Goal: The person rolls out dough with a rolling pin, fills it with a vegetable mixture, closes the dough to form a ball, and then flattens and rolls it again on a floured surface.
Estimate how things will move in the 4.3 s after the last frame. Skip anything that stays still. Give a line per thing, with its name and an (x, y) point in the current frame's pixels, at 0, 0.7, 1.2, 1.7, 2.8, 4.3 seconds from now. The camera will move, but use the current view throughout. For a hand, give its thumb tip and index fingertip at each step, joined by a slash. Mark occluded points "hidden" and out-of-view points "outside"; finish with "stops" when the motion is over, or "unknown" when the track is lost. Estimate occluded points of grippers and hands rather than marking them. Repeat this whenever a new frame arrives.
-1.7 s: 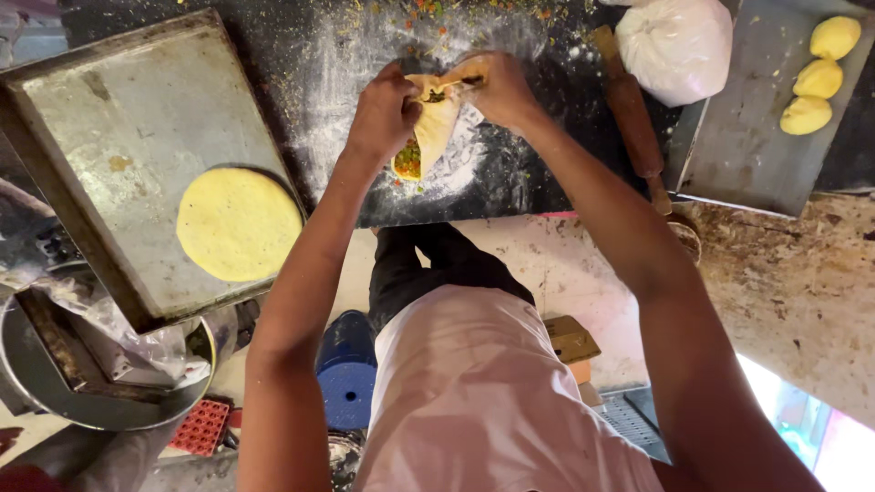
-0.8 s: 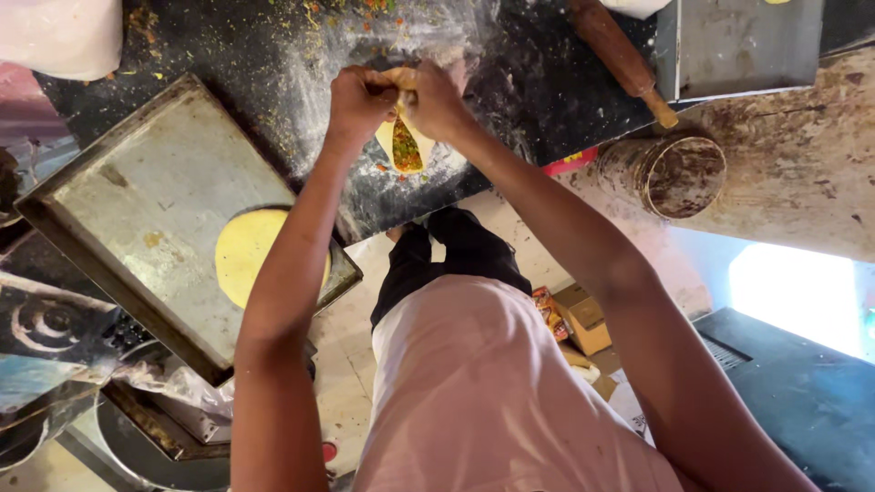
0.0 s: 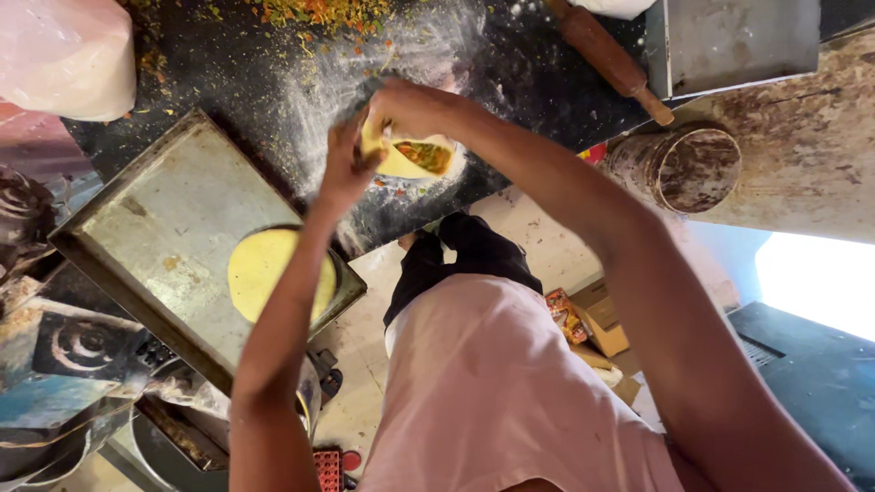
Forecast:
left hand: (389, 152)/(374, 111) (402, 154)/(394, 121) (404, 151)/(394, 118) (409, 150)/(404, 110) (412, 151)/(420, 134) (398, 132)/(379, 90)
right hand: (392, 133)/(369, 141) (435, 143)/(433, 133) (434, 78)/(428, 41) (436, 138)/(421, 129) (456, 165)/(455, 148) (416, 134)/(410, 122)

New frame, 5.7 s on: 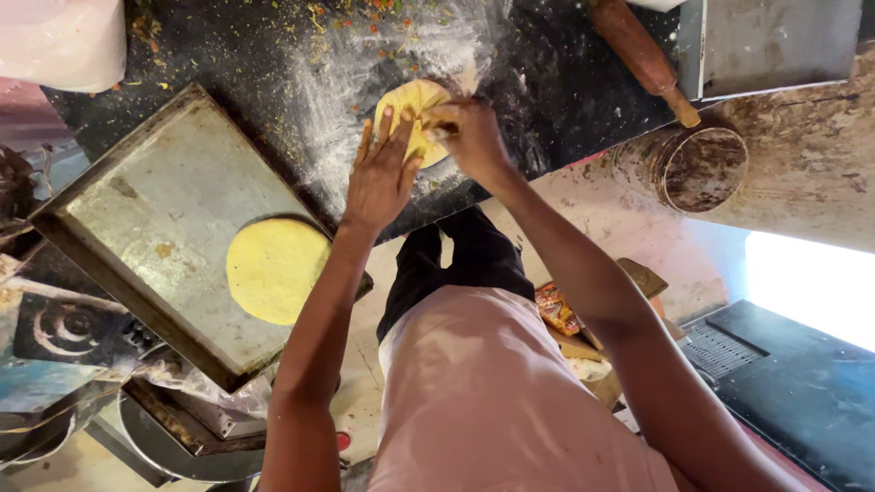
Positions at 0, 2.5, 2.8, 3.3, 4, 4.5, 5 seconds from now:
vegetable-stuffed yellow dough: (414, 123) (356, 228) (363, 254) (401, 191) (393, 148) (390, 139) (387, 120)
left hand: (421, 158)/(407, 117) (318, 238)/(340, 209) (328, 268)/(342, 237) (371, 204)/(385, 180) (373, 221)/(382, 190) (316, 190)/(330, 151) (297, 158)/(322, 113)
right hand: (431, 131)/(426, 116) (409, 20)/outside (415, 199)/(402, 129) (429, 159)/(413, 120) (356, 95)/(341, 63) (353, 123)/(343, 58) (386, 51)/outside

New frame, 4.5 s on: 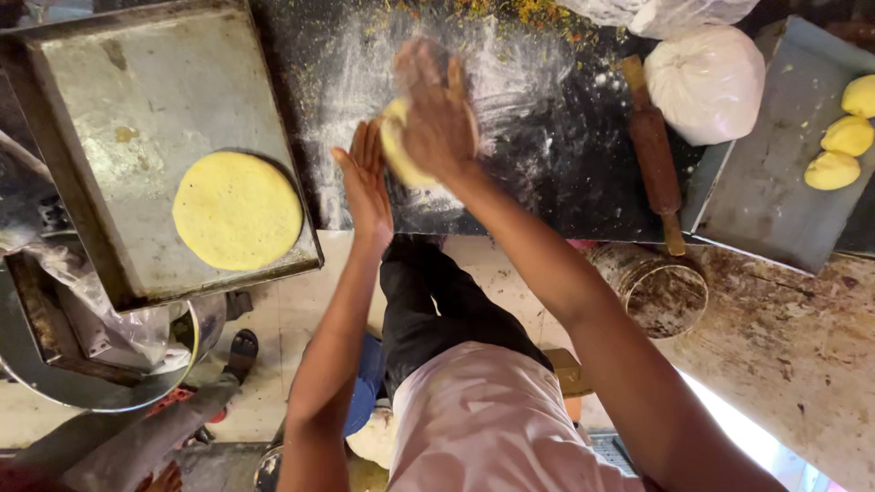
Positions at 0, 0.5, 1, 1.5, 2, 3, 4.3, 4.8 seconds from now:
vegetable-stuffed yellow dough: (424, 139) (432, 121) (449, 105) (436, 114) (440, 131) (438, 122) (468, 133) (471, 137)
left hand: (334, 153)/(359, 124) (330, 115)/(369, 85) (348, 141)/(380, 115) (335, 109)/(372, 92) (339, 102)/(380, 79) (369, 178)/(372, 136) (401, 129)/(426, 119) (378, 159)/(405, 144)
right hand: (395, 108)/(414, 47) (461, 60)/(478, 8) (397, 66)/(416, 16) (452, 55)/outside (475, 121)/(503, 73) (453, 78)/(454, 44) (483, 98)/(482, 79) (490, 62)/(520, 24)

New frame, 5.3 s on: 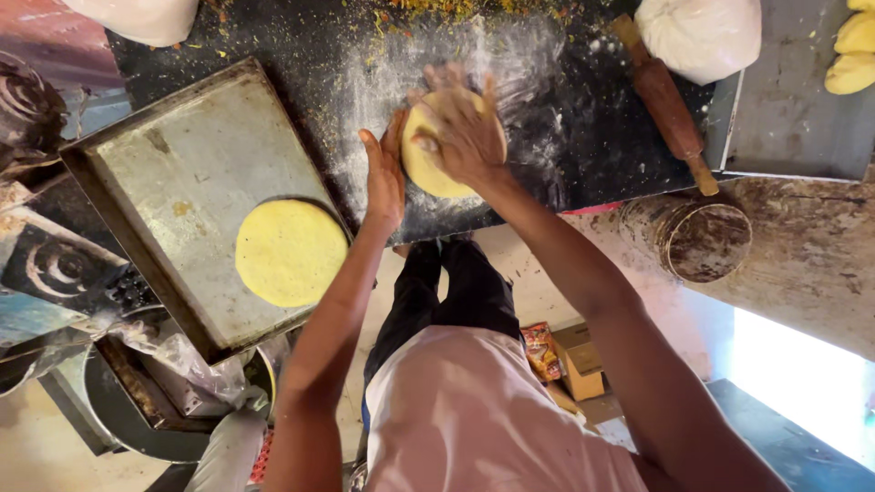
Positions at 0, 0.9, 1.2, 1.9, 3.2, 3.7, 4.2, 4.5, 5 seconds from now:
vegetable-stuffed yellow dough: (453, 142) (440, 149) (443, 155) (443, 155) (438, 149) (429, 226) (231, 197) (187, 184) (209, 205)
left hand: (361, 138)/(399, 114) (448, 212)/(423, 168) (445, 214)/(422, 174) (454, 234)/(433, 194) (425, 251)/(409, 238) (417, 253)/(413, 245) (235, 233)/(223, 225) (182, 229)/(181, 224) (380, 202)/(375, 180)
right hand: (436, 121)/(451, 57) (411, 88)/(422, 39) (411, 119)/(414, 67) (417, 97)/(417, 56) (439, 116)/(448, 73) (436, 208)/(419, 192) (228, 169)/(209, 152) (158, 112)/(157, 74) (456, 140)/(465, 114)

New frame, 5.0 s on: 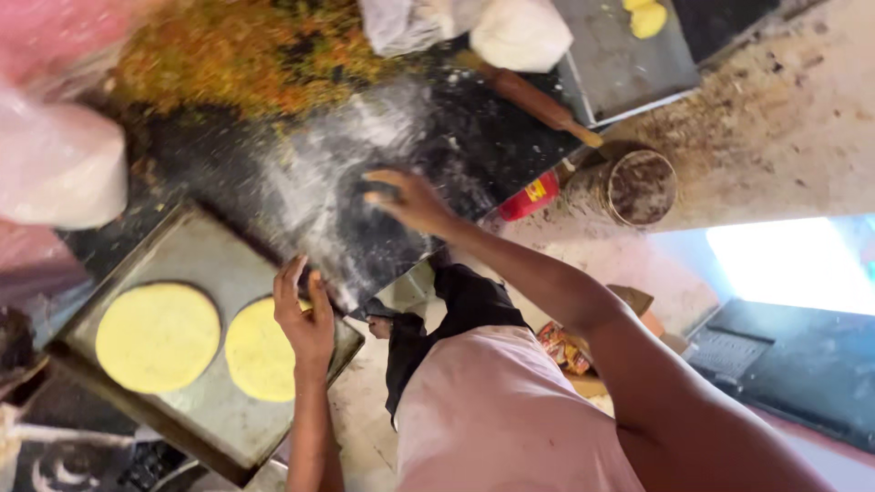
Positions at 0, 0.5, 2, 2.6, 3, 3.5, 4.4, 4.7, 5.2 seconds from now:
plain yellow dough piece: (648, 21) hidden (689, 92) (565, 131) (397, 183) (382, 215) (376, 196) (387, 227) (313, 175)
wooden rolling pin: (532, 101) (532, 101) (532, 101) (444, 154) (284, 249) (292, 248) (355, 205) (361, 234) (381, 314)
left hand: (315, 276)/(302, 260) (419, 212)/(412, 189) outside (452, 175)/(431, 154) (303, 266)/(268, 270) (310, 266)/(274, 268) (364, 197)/(318, 178) (374, 245)/(340, 221) (366, 341)/(344, 324)
right hand: (362, 198)/(363, 174) (497, 147)/(500, 116) (704, 98)/(697, 88) (562, 154)/(563, 118) (403, 199)/(385, 171) (376, 264)/(378, 207) (406, 148)/(399, 137) (413, 213)/(401, 184) (344, 182)/(325, 171)

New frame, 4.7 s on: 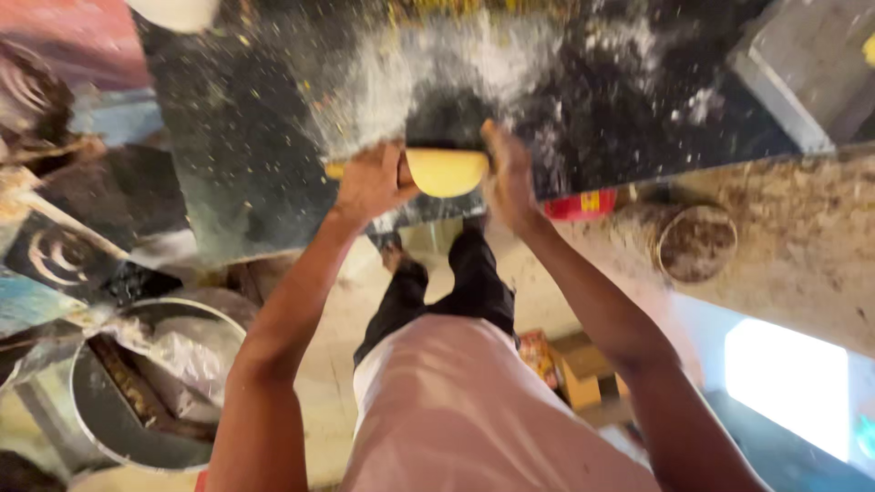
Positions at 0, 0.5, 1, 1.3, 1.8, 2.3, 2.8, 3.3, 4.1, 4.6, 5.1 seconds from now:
plain yellow dough piece: (446, 171) (398, 83) (378, 166) (385, 182) (394, 168) (405, 151) (414, 138) (411, 133) (404, 123) stops
wooden rolling pin: (417, 167) (402, 254) (403, 297) (393, 242) (387, 158) (406, 230) (413, 217) (406, 103) (395, 129) (405, 144) (289, 156)
left hand: (424, 184)/(401, 144) (378, 273)/(364, 248) (389, 320)/(377, 298) (383, 265)/(368, 241) (384, 142)/(345, 113) (386, 250)/(379, 218) (395, 234)/(381, 198) unknown
right hand: (479, 167)/(482, 131) (425, 103)/(410, 83) (402, 158)/(394, 140) (439, 177)/(444, 157) (452, 113)/(452, 100) (418, 115)/(429, 96) (472, 138)/(473, 125) (478, 58)/(480, 47) (455, 89)/(457, 84) (468, 128)/(472, 124) (422, 76)/(433, 66)

